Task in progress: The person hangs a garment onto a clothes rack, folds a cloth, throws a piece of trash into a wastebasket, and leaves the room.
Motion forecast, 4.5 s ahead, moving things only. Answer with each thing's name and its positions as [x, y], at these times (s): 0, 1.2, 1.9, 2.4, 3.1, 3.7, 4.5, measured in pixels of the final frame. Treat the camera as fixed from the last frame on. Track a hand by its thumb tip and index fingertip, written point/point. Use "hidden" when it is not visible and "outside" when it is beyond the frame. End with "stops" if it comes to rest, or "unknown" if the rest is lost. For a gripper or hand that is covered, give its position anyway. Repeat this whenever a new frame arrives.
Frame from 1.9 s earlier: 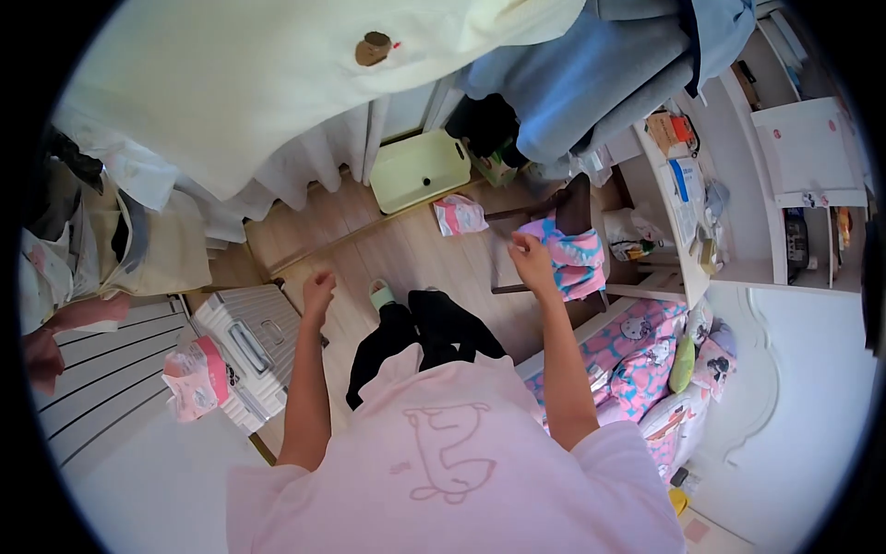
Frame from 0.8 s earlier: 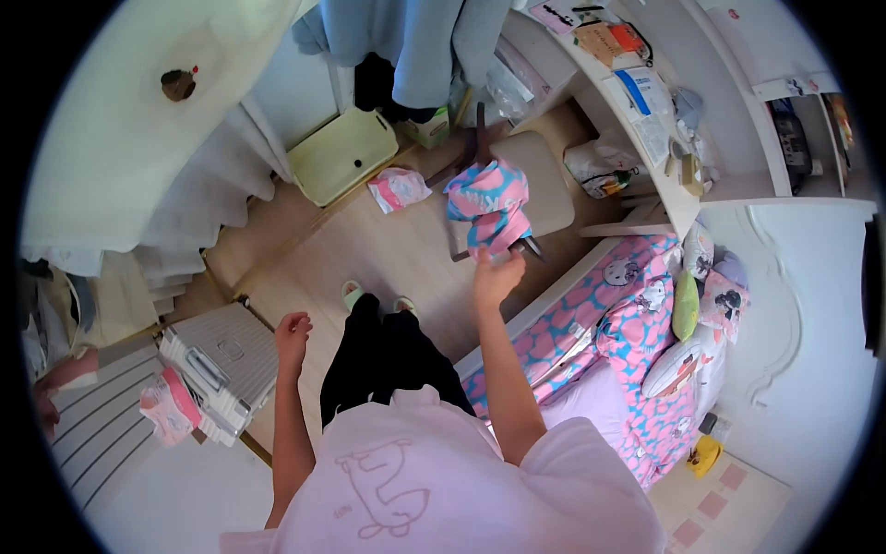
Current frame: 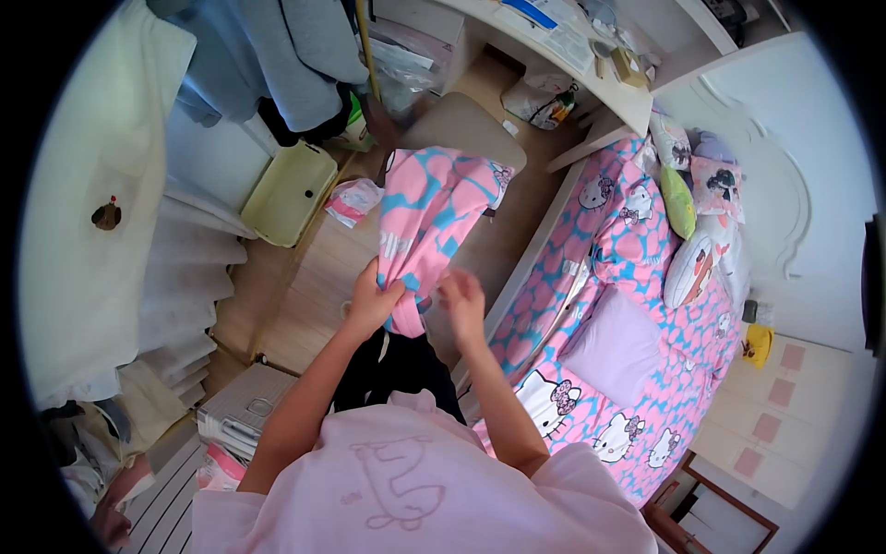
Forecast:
pink and blue Hello Kitty cloth: [431, 222] [307, 303] [238, 446] [264, 418] [248, 417] [297, 370] [379, 284]
left hand: [401, 282]/[400, 259] [295, 369]/[281, 331] [258, 474]/[255, 455] [226, 481]/[221, 462] [187, 497]/[190, 492] [162, 406]/[168, 407] [228, 262]/[220, 275]
right hand: [444, 277]/[446, 272] [319, 366]/[300, 338] [205, 501]/[187, 474] [239, 428]/[236, 409] [284, 367]/[259, 368] [439, 362]/[428, 337] [528, 219]/[529, 228]

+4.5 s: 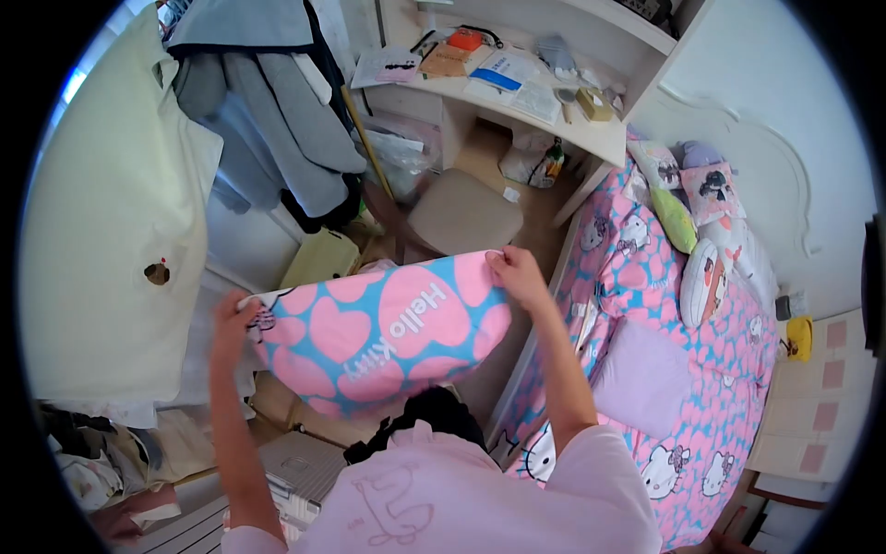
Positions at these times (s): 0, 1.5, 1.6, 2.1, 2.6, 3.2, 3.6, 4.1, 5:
pink and blue Hello Kitty cloth: [379, 330] [395, 238] stops
empty pink plastic wrapper: [365, 279] [365, 279] [365, 279] [365, 279] [360, 272] [346, 299] [336, 317] [277, 349] [230, 500]
left hand: [256, 304]/[251, 314] [316, 327]/[320, 324] [310, 326]/[314, 322] [306, 317]/[310, 316] [334, 319]/[338, 319] [336, 319]/[341, 323] [333, 341]/[331, 338] [279, 363]/[286, 351] [221, 501]/[223, 492]
right hand: [489, 256]/[495, 265] [420, 265]/[423, 236] [422, 266]/[422, 235] [349, 327]/[344, 308] [358, 295]/[350, 279] [351, 314]/[351, 313] [334, 347]/[330, 344] [269, 355]/[254, 326] [245, 504]/[219, 493]

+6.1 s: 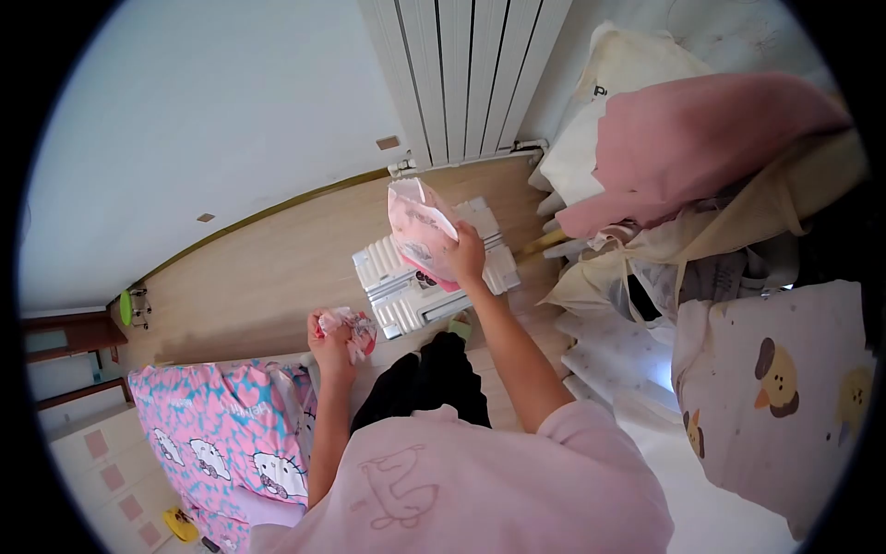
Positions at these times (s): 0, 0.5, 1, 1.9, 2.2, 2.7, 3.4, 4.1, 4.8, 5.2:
empty pink plastic wrapper: [347, 331] [357, 358] [418, 527] outside outside outside outside outside outside outside
pink tissue pack: [424, 233] [437, 325] [472, 516] outside outside outside outside outside stops
left hand: [348, 330]/[334, 310] [371, 352]/[375, 309] [415, 529]/[454, 532] outside outside outside outside outside outside outside
right hand: [445, 237]/[453, 226] [482, 352]/[482, 341] outside outside outside outside outside outside outside outside

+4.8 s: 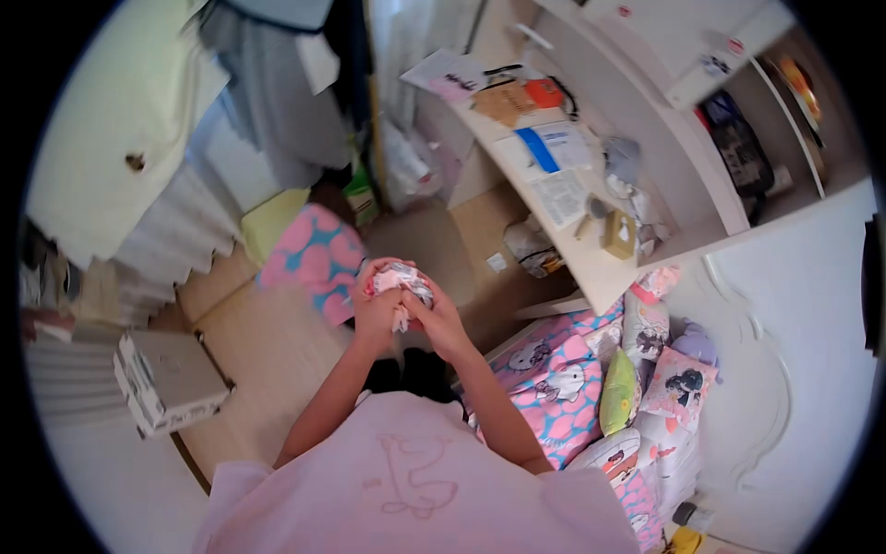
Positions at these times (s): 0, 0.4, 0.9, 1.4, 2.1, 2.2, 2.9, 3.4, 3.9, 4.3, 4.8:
empty pink plastic wrapper: [399, 288] [227, 350] [164, 387] [121, 420] [125, 406] [139, 412] [312, 419] [451, 366] [460, 265] [456, 227] [466, 234]
left hand: [402, 290]/[398, 265] [229, 350]/[216, 329] [161, 381]/[159, 376] [120, 412]/[121, 414] [127, 401]/[125, 392] [141, 411]/[139, 399] [319, 420]/[319, 403] [456, 370]/[458, 358] [466, 265]/[461, 259] [458, 231]/[453, 220] [465, 234]/[462, 227]
right hand: [406, 292]/[409, 272] [235, 367]/[232, 339] [178, 391]/[166, 374] [126, 420]/[116, 405] [130, 419]/[129, 410] [146, 426]/[146, 416] [314, 438]/[327, 428] [448, 387]/[459, 381] [484, 298]/[486, 295] [485, 282]/[485, 279] [482, 267]/[485, 258]

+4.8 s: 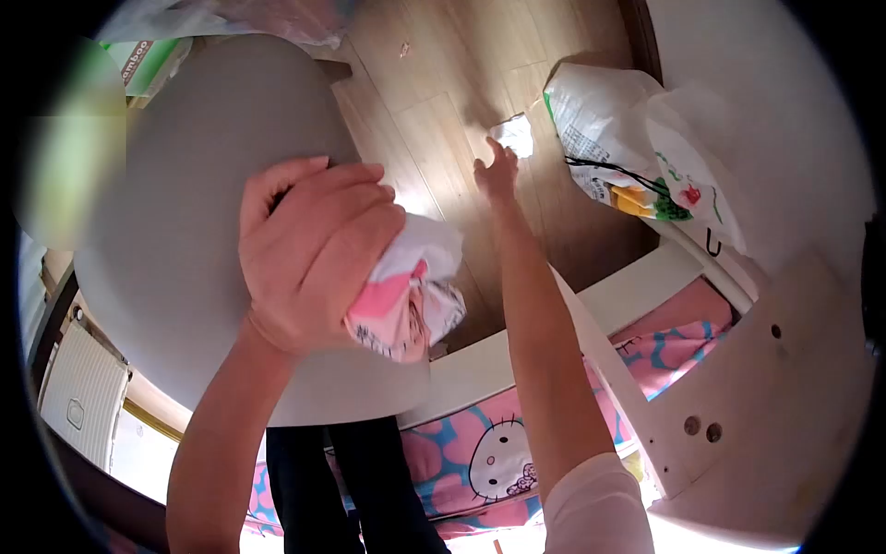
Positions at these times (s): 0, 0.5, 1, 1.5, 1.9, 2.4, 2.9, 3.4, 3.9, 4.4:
empty pink plastic wrapper: [408, 291] [411, 286] [412, 291] [424, 256] hidden hidden hidden hidden hidden outside
white paper scrap: [514, 137] [495, 138] [506, 186] [559, 354] outside hidden hidden hidden hidden outside
left hand: [403, 255]/[392, 213] [389, 241]/[383, 213] [396, 265]/[393, 221] [430, 274]/[421, 224] unknown
right hand: [474, 160]/[488, 137] [452, 165]/[480, 146] [525, 201]/[532, 196] [592, 416]/[588, 377] outside unknown

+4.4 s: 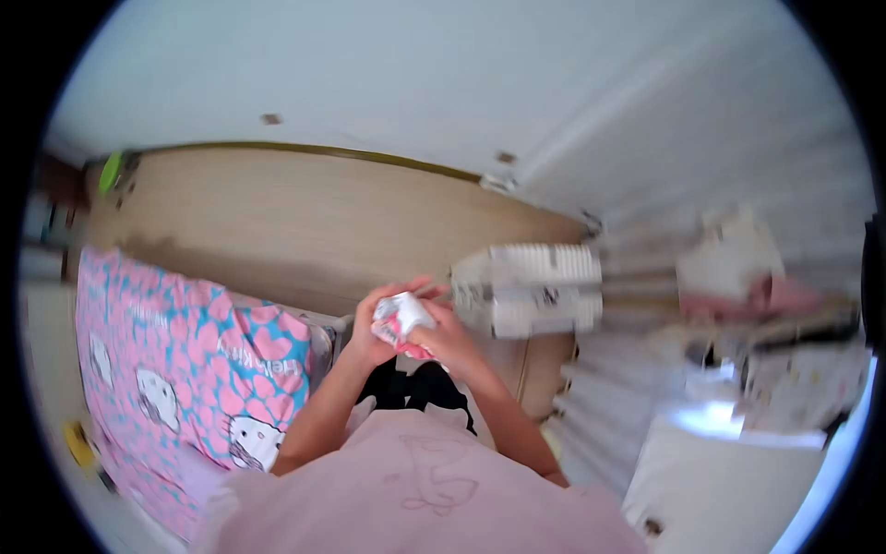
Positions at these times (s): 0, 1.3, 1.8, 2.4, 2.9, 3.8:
empty pink plastic wrapper: [396, 323] [127, 138] [92, 141] [55, 196] [46, 222] [56, 256]
white paper scrap: [410, 313] [129, 134] [91, 141] [54, 196] [45, 220] [56, 256]
left hand: [392, 282]/[430, 281] [117, 147]/[121, 143] [85, 149]/[88, 145] [53, 192]/[56, 195] [44, 223]/[45, 227] [55, 253]/[57, 261]
right hand: [411, 330]/[400, 313] [126, 137]/[128, 136] [89, 144]/[91, 140] [57, 192]/[55, 194] [50, 194]/[51, 194] [44, 205]/[45, 206]

